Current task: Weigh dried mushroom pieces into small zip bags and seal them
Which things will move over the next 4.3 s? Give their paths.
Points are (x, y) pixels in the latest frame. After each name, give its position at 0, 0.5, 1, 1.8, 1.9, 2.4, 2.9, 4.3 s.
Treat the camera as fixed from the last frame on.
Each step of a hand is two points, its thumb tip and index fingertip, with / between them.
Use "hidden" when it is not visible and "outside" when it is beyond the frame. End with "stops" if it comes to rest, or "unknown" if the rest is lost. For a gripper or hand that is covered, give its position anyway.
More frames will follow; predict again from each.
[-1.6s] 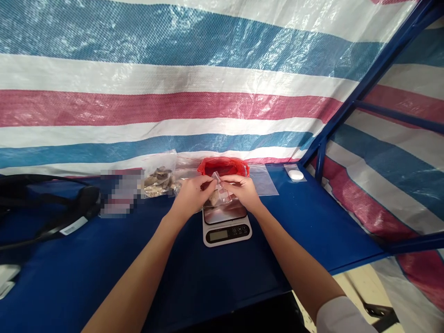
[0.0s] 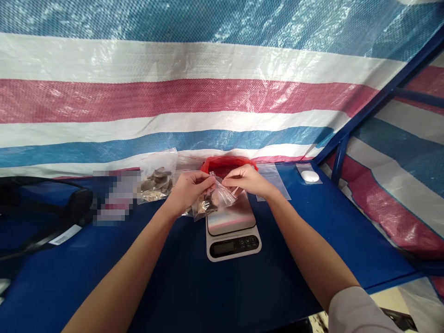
clear zip bag for mushroom pieces: (212, 197) (210, 196) (213, 194) (213, 193) (213, 192) (216, 195) (213, 183) (222, 161)
left hand: (219, 179)/(216, 189) (213, 179)/(209, 187) (217, 180)/(215, 186) (220, 195)/(216, 174) (220, 196)/(217, 174) (222, 197)/(218, 182) (213, 191)/(208, 178) (220, 152)/(213, 154)
right hand: (221, 184)/(221, 187) (226, 175)/(227, 179) (220, 183)/(220, 184) (231, 177)/(229, 178) (230, 174)/(227, 173) (223, 180)/(220, 184) (234, 167)/(231, 170) (235, 161)/(235, 163)

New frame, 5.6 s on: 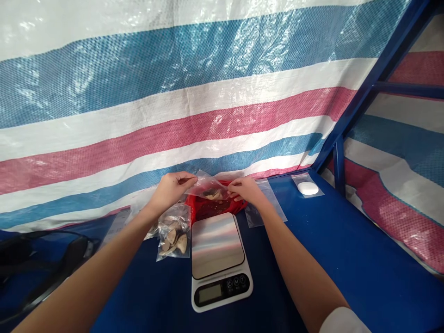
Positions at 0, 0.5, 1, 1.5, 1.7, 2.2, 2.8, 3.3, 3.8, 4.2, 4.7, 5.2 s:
clear zip bag for mushroom pieces: (207, 188) (205, 185) (202, 185) (198, 185) (195, 184) (187, 190) (177, 197) (193, 206) (205, 232) (204, 239) (205, 241) (223, 225)
left hand: (199, 179)/(198, 182) (197, 173)/(194, 177) (192, 169)/(192, 176) (188, 170)/(188, 176) (184, 170)/(185, 174) (176, 177)/(175, 180) (164, 185)/(166, 186) (170, 202)/(178, 204) (182, 220)/(188, 219) (181, 226)/(186, 217) (208, 221)/(207, 226) (221, 206)/(225, 202)
right hand: (226, 188)/(227, 192) (223, 187)/(222, 189) (218, 189)/(219, 190) (215, 188)/(215, 189) (214, 187)/(214, 189) (208, 189)/(209, 191) (207, 193)/(209, 189) (218, 205)/(220, 197) (229, 215)/(230, 209) (228, 218)/(229, 215) (219, 221)/(220, 214) (245, 201)/(245, 192)

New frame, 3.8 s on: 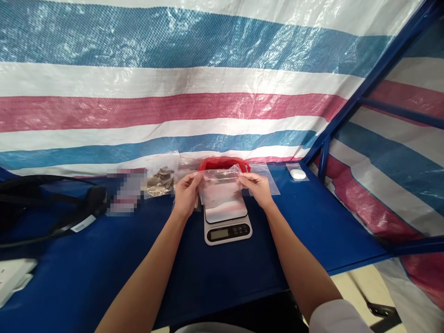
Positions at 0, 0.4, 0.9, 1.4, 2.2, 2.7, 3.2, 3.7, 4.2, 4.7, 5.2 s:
clear zip bag for mushroom pieces: (220, 187) (220, 190) (222, 191) (235, 184) (263, 176) stops
left hand: (204, 174)/(204, 179) (205, 176)/(204, 176) (227, 175)/(222, 183) (237, 168)/(236, 168) (271, 201)/(268, 195) (270, 201)/(267, 195) (269, 201)/(267, 196) (269, 201)/(267, 196) (264, 200)/(260, 193) (240, 191)/(240, 184) (198, 199)/(201, 189)
right hand: (239, 178)/(238, 177) (238, 180)/(237, 180) (232, 181)/(231, 178) (253, 169)/(251, 165) (266, 160)/(264, 159) (258, 168)/(253, 165) (259, 169)/(253, 165) (254, 177)/(248, 173) (254, 177)/(248, 171) (261, 178)/(254, 174) (251, 202)/(245, 195)

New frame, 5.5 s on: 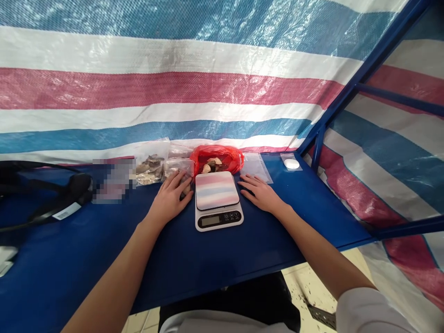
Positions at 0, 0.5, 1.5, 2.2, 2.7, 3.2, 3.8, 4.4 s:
clear zip bag for mushroom pieces: (179, 170) (177, 173) (207, 174) (208, 173) (204, 175) (198, 174) stops
left hand: (192, 191)/(193, 179) (187, 186)/(191, 180) (204, 173)/(203, 168) (192, 169)/(195, 167) (207, 161)/(204, 174) (207, 159)/(205, 169) (211, 164)/(209, 172) (204, 168)/(199, 175)
right hand: (242, 191)/(236, 183) (243, 191)/(237, 183) (220, 161)/(217, 153) (224, 166)/(224, 162) (212, 167)/(210, 162) (207, 166)/(205, 167) (210, 168)/(210, 171) (213, 161)/(215, 166)

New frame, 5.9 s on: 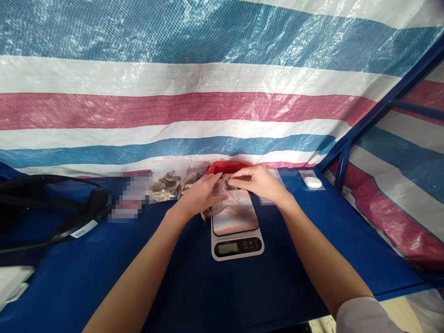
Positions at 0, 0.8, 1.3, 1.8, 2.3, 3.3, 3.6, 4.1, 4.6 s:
clear zip bag for mushroom pieces: (216, 197) (220, 194) (220, 187) (221, 174) (229, 164) (226, 163) (233, 159) (231, 164) (231, 164)
left hand: (227, 197)/(225, 175) (226, 193)/(222, 186) (219, 197)/(212, 194) (216, 179)/(210, 174) (230, 165)/(223, 162) (223, 161)/(217, 155) (232, 156)/(226, 150) (225, 156)/(224, 156) (225, 153)/(223, 155)
right hand: (229, 183)/(229, 184) (225, 179)/(223, 181) (232, 177)/(230, 177) (243, 164)/(241, 162) (250, 158)/(247, 159) (242, 164)/(241, 166) (247, 161)/(245, 163) stops

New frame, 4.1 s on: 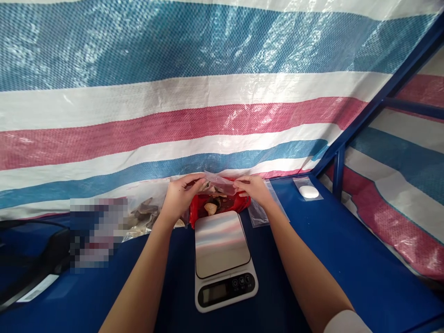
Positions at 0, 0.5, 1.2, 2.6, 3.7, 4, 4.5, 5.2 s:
clear zip bag for mushroom pieces: (216, 185) (216, 185) (216, 185) (220, 183) (215, 178) (212, 179) (208, 181) (195, 187)
left hand: (206, 180)/(207, 178) (205, 177)/(206, 177) (206, 177)/(205, 176) (211, 174)/(211, 175) (205, 169)/(204, 173) (202, 169)/(201, 174) (194, 169)/(195, 173) (181, 180)/(180, 177)
right hand: (232, 183)/(231, 183) (233, 183)/(232, 184) (232, 184)/(231, 187) (238, 180)/(234, 183) (232, 180)/(229, 182) (229, 182)/(226, 185) (225, 184)/(223, 187) (219, 185)/(218, 187)

